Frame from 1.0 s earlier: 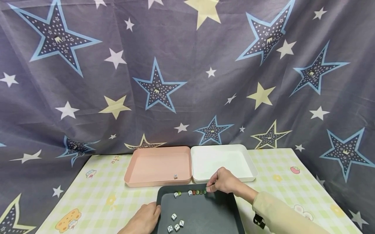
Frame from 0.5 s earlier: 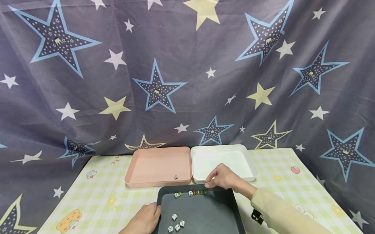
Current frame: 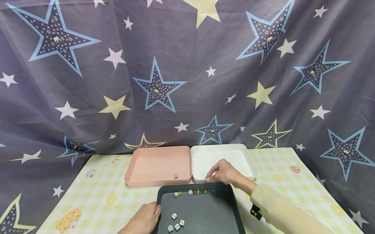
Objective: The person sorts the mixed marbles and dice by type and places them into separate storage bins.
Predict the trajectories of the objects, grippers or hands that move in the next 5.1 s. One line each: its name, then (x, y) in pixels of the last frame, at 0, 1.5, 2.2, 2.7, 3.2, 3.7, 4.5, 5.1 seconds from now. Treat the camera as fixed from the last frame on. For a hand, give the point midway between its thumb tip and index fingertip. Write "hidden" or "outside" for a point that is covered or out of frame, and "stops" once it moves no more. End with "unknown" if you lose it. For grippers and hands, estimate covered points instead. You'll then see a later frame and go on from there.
green glass marble: (206, 178) (212, 170) (208, 171) (199, 177) (199, 177) (199, 177) hidden hidden
right hand: (203, 178) (208, 169) (204, 170) (203, 166) (203, 169) (200, 173) (199, 180) (199, 187)

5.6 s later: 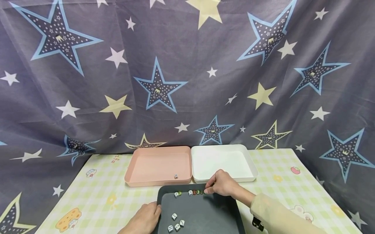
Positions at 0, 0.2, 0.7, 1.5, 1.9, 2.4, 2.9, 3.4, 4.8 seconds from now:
green glass marble: (205, 192) (205, 192) (205, 192) (204, 194) (204, 194) (205, 194) (204, 188) (205, 181) (209, 170)
right hand: (201, 191) (201, 193) (201, 193) (199, 197) (199, 198) (200, 197) (200, 190) (201, 182) (204, 170)

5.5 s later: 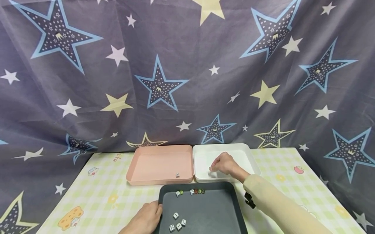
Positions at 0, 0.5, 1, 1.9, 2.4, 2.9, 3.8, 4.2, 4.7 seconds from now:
green glass marble: (210, 169) (206, 169) (195, 154) stops
right hand: (206, 168) (203, 168) (205, 162) (204, 164) (202, 167) (200, 169) (194, 177) (192, 182) (189, 187)

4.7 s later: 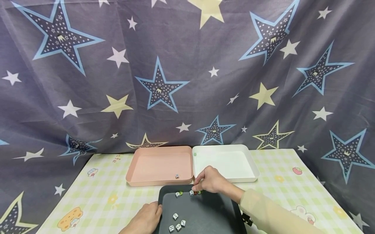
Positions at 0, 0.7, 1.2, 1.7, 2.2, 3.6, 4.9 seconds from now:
right hand: (189, 188) (186, 196) (182, 204) (181, 211) (180, 217) (179, 223) (180, 219)

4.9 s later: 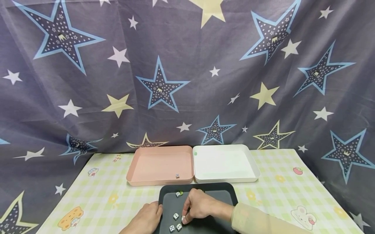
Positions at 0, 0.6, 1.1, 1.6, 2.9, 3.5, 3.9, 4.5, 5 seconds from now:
white die: (183, 218) (183, 214) (184, 206) (185, 199) (184, 185) (184, 180) (184, 177) (182, 175) (182, 173)
right hand: (180, 219) (180, 214) (181, 207) (181, 200) (180, 185) (179, 180) (179, 176) (179, 174) (178, 172)

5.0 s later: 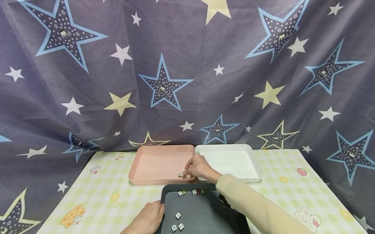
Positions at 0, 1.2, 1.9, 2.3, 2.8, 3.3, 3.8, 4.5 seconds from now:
right hand: (180, 171) (176, 168) (176, 166) (178, 166) (180, 169) (183, 174) (186, 174) (191, 180)

